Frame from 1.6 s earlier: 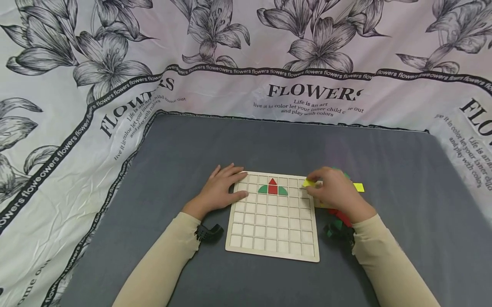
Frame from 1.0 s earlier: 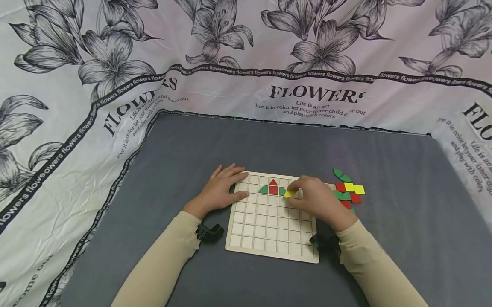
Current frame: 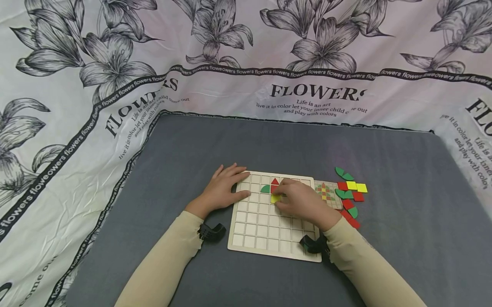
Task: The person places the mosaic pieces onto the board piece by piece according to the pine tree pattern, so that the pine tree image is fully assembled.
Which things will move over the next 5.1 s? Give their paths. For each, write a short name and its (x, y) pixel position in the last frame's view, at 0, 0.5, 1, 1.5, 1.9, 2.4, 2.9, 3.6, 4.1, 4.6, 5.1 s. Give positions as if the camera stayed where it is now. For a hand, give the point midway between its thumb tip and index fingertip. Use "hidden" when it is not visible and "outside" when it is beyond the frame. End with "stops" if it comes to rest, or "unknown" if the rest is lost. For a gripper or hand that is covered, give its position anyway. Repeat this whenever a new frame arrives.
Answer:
right hand: (279, 199) (277, 199) (278, 200) (279, 200) (284, 196) (303, 188) (324, 184) (342, 186) (342, 185) (343, 186) (341, 182)

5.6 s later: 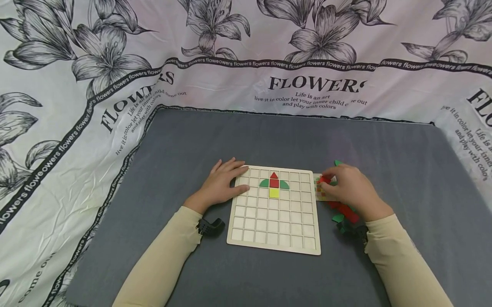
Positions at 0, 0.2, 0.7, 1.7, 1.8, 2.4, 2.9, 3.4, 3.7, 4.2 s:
red square tile: (325, 180) (320, 182) (302, 186) (271, 188) (268, 189) (264, 192) stops
right hand: (326, 181) (320, 182) (301, 189) (270, 191) (269, 192) (265, 193) (264, 195) (266, 195) (270, 193) (279, 191)

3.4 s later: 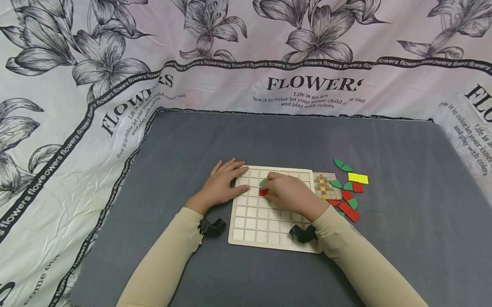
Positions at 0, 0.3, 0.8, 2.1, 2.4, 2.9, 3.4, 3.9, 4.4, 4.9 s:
red square tile: (357, 188) (357, 188) (357, 188) (357, 188) (357, 188) (357, 188) (358, 187) (358, 187) (357, 185) (344, 186)
right hand: (266, 195) (270, 193) (279, 190) (322, 187) (332, 186) (350, 186) (357, 187) (358, 189) (356, 188) (341, 188)

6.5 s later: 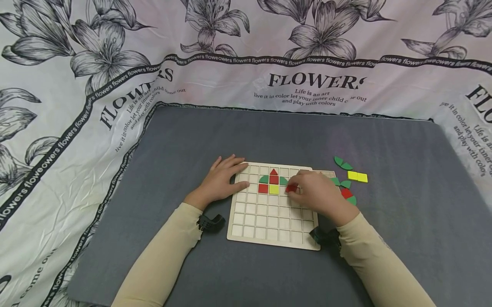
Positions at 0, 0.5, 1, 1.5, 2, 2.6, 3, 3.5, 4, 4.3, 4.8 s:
right hand: (292, 192) (287, 194) (286, 194) (285, 193) (292, 191) (310, 180) (324, 176) (336, 179) (333, 180) stops

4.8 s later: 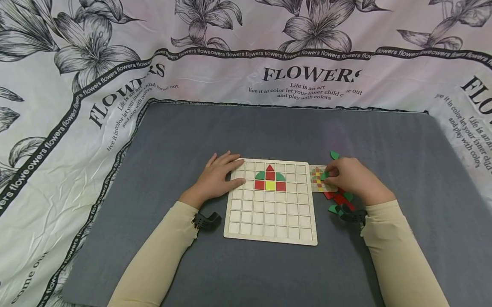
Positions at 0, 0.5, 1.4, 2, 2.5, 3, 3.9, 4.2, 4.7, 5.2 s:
green quarter-circle tile: (324, 176) (320, 175) (320, 175) (319, 175) (310, 177) (292, 181) (258, 182) (251, 182) stops
right hand: (327, 178) (325, 179) (318, 177) (320, 176) (313, 177) (294, 184) (261, 185) (256, 185) (251, 185) (251, 186)

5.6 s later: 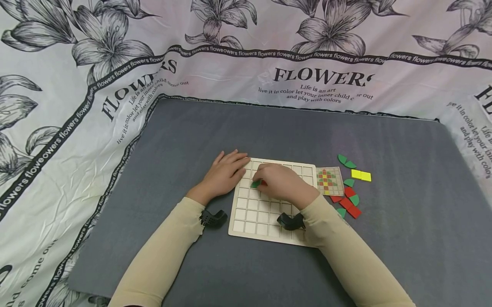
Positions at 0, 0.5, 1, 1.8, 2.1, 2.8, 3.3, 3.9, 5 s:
right hand: (259, 186) (264, 184) (275, 185) (305, 177) (315, 178) (340, 180) (349, 182) stops

